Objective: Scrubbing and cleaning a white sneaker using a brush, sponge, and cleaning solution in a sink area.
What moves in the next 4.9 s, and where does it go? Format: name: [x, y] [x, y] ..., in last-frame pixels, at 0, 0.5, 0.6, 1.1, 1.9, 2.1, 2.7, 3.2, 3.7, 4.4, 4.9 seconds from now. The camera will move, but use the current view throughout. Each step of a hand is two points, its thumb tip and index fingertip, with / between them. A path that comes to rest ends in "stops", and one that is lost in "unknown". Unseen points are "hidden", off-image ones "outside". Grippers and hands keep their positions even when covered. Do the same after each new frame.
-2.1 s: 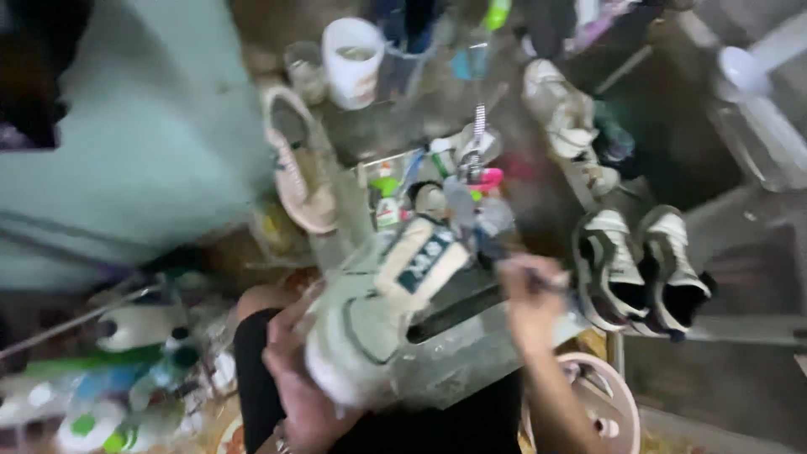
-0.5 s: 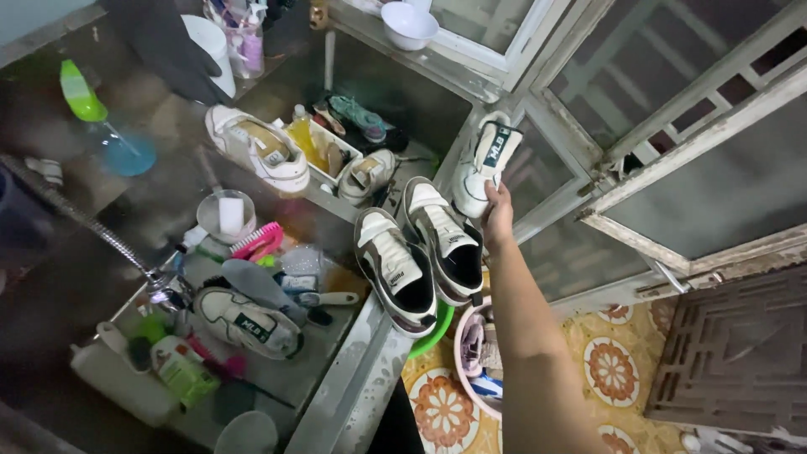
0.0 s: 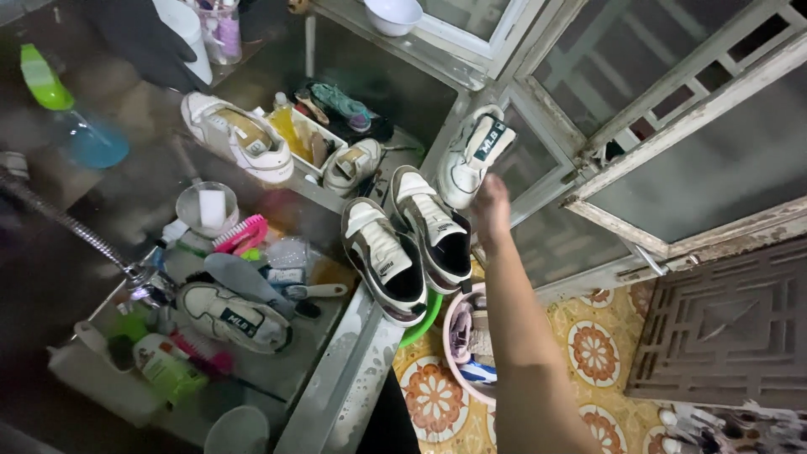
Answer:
white MLB sneaker with green trim: [235, 318] [235, 318] [235, 318] [230, 314] [147, 374] [180, 352] [118, 424] [135, 429] [154, 390] [123, 433] [70, 449]
orange and white scrub brush: [315, 291] [315, 291] [315, 291] [315, 291] [315, 291] [315, 291] [315, 291] [315, 291] [315, 291] [282, 294] [254, 296]
right hand: [490, 173]/[491, 175] [299, 334]/[276, 318] [261, 353]/[244, 336] [252, 337]/[258, 335] [204, 353]/[176, 381] [205, 382]/[187, 393] [236, 338]/[208, 338] [231, 355]/[208, 325] [194, 423]/[181, 393] [309, 294]/[320, 274] [275, 301]/[265, 292]

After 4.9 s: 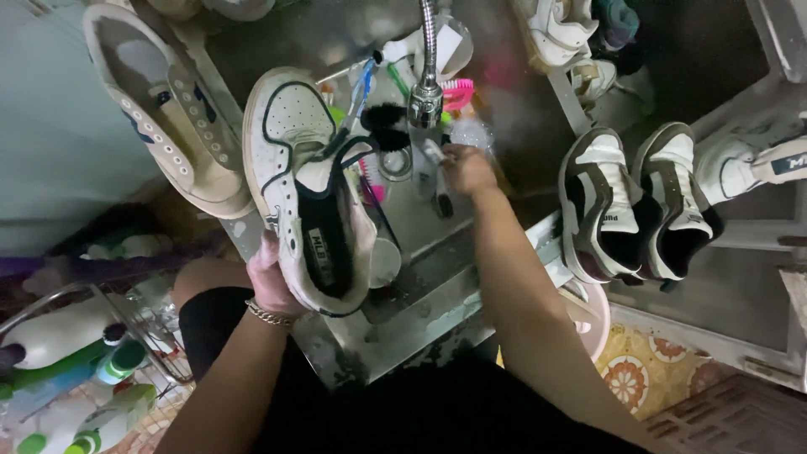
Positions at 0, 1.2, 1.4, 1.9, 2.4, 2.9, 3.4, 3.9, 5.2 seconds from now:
white MLB sneaker with green trim: [310, 192] [373, 199] [422, 230] [425, 229] [424, 230] [420, 225] [418, 224] [422, 230] [425, 233]
orange and white scrub brush: [439, 154] [472, 258] [463, 277] [461, 272] [481, 266] [478, 264] [458, 271] [442, 299] [483, 275]
left hand: [260, 220]/[304, 198] [365, 244]/[382, 227] [420, 254]/[421, 242] [422, 251]/[423, 242] [413, 246]/[415, 243] [390, 231]/[385, 236] [388, 236]/[391, 237] [392, 245]/[397, 241] [405, 254]/[402, 245]
right hand: [448, 169]/[441, 155] [460, 271]/[465, 259] [463, 282]/[470, 268] [462, 278]/[462, 270] [472, 281]/[477, 277] [475, 277]/[478, 276] [457, 282]/[457, 279] [448, 303]/[446, 296] [468, 293]/[476, 287]

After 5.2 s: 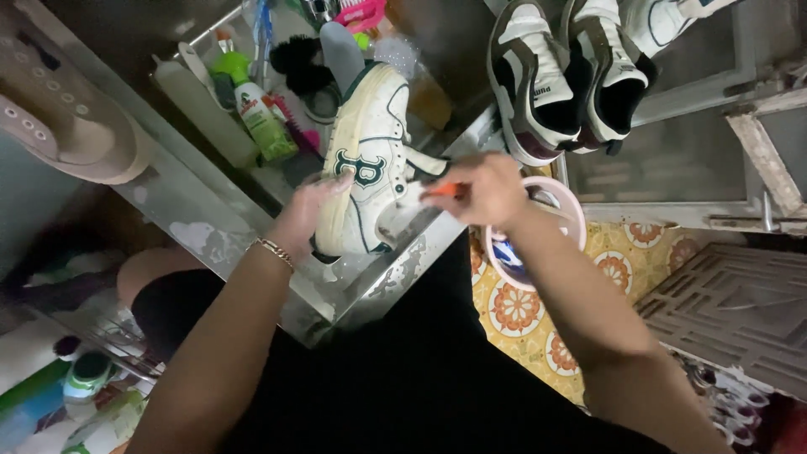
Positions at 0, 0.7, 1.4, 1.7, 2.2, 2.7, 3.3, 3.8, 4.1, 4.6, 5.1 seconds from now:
white MLB sneaker with green trim: [366, 164] [363, 162] [369, 163] [365, 160] [374, 198] [367, 191] [311, 132] [265, 151] [241, 162] [258, 170] [256, 158]
orange and white scrub brush: [435, 192] [415, 220] [406, 230] [485, 165] [465, 142] [465, 152] [407, 128] [396, 144] [390, 152] stops
left hand: [350, 190]/[347, 184] [369, 167]/[363, 179] [362, 181]/[363, 183] [336, 158]/[354, 161] [325, 187]/[355, 198] [355, 225]/[343, 189] [335, 193]/[273, 138] [281, 210]/[226, 162] [259, 241]/[208, 202] [251, 247]/[204, 200] [252, 238]/[202, 176]
right hand: [423, 213]/[429, 206] [404, 234]/[414, 229] [411, 211]/[417, 207] [470, 167]/[481, 162] [448, 150]/[446, 154] [435, 164]/[449, 161] [396, 156]/[415, 117] [376, 186]/[381, 173] [391, 142]/[395, 127] [341, 74]/[377, 6] [415, 110]/[423, 105]

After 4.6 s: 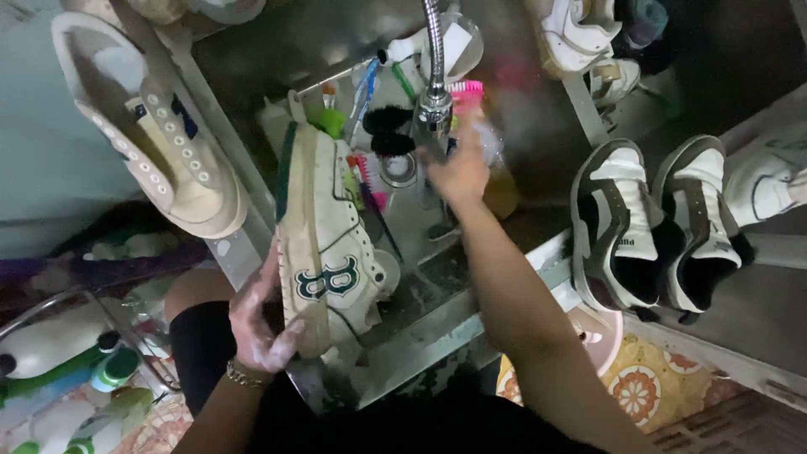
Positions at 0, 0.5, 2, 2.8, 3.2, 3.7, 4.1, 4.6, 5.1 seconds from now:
white MLB sneaker with green trim: [325, 246] [327, 236] [395, 282] [407, 291] [408, 306] [397, 309] [408, 303] [406, 295] [407, 303]
yellow and green sponge: [502, 192] hidden [446, 272] [458, 269] [437, 270] [431, 278] [458, 261] [420, 307] [451, 292]
left hand: [297, 318]/[271, 267] [301, 311]/[275, 244] [366, 294]/[362, 258] [366, 300]/[374, 271] [390, 332]/[395, 274] [387, 332]/[395, 279] [381, 324]/[396, 266] [379, 329]/[391, 267] [382, 333]/[396, 268]
right hand: [421, 151]/[473, 101] [478, 186]/[488, 182] [442, 298]/[456, 276] [456, 300]/[448, 279] [440, 301]/[428, 282] [435, 319]/[415, 293] [449, 310]/[437, 287] [420, 341]/[416, 322] [444, 327]/[438, 309]

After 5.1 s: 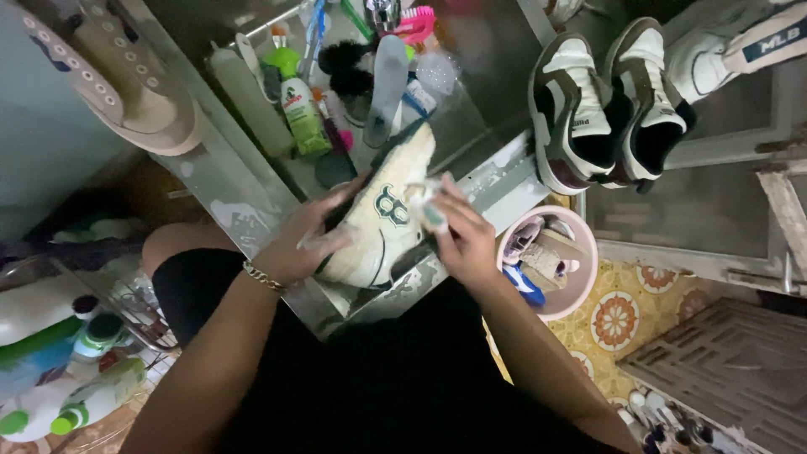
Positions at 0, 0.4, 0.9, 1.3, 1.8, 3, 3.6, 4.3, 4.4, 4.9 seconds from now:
white MLB sneaker with green trim: [383, 209] [384, 210] [381, 211] [380, 215] [383, 212] [383, 210] [386, 207] [388, 208] [382, 222] [367, 233]
yellow and green sponge: [426, 206] [417, 213] [413, 219] [413, 195] [413, 232] [389, 266] [372, 273] [383, 271] [424, 200] [438, 168]
left hand: [363, 238]/[368, 180] [359, 242]/[365, 183] [347, 244]/[347, 200] [355, 239]/[361, 185] [351, 241]/[357, 196] [356, 240]/[362, 191] [357, 231]/[362, 185] [359, 242]/[362, 188] [349, 242]/[356, 193] [307, 245]/[330, 224]
right hand: [422, 232]/[415, 218] [422, 244]/[413, 224] [418, 252]/[402, 234] [419, 231]/[407, 212] [417, 254]/[406, 241] [416, 295]/[402, 279] [403, 302]/[372, 279] [400, 299]/[384, 290] [429, 245]/[417, 230] [431, 208]/[426, 190]

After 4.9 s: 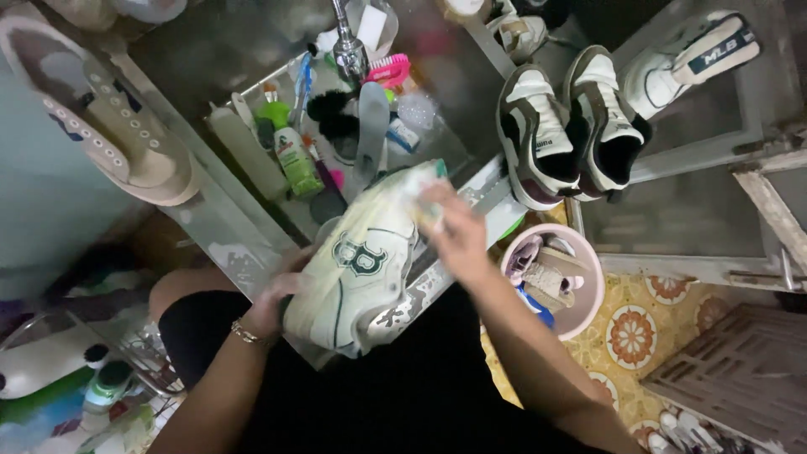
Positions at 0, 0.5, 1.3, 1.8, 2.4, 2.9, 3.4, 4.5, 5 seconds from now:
white MLB sneaker with green trim: [361, 259] [354, 270] [364, 278] [355, 261] [358, 218] [290, 195] [298, 185] [298, 177] [325, 195]
yellow and green sponge: [426, 193] [417, 207] [387, 240] [419, 159] [434, 161] stops
green spray bottle: [291, 154] [291, 154] [291, 154] [291, 154] [291, 154] [291, 154] [291, 154] [407, 178] [429, 246]
left hand: [303, 274]/[325, 253] [271, 291]/[304, 280] [305, 295]/[318, 285] [314, 304]/[313, 261] [362, 280]/[347, 235] [264, 244]/[292, 255] [308, 252]/[269, 229] [321, 241]/[272, 207] [341, 251]/[277, 205]
right hand: [414, 229]/[409, 213] [421, 242]/[410, 228] [400, 261]/[394, 246] [420, 175]/[425, 153] [405, 171]/[390, 161] [387, 130]/[387, 128] [342, 162]/[349, 158] [411, 152]/[416, 144] [443, 213]/[449, 191]

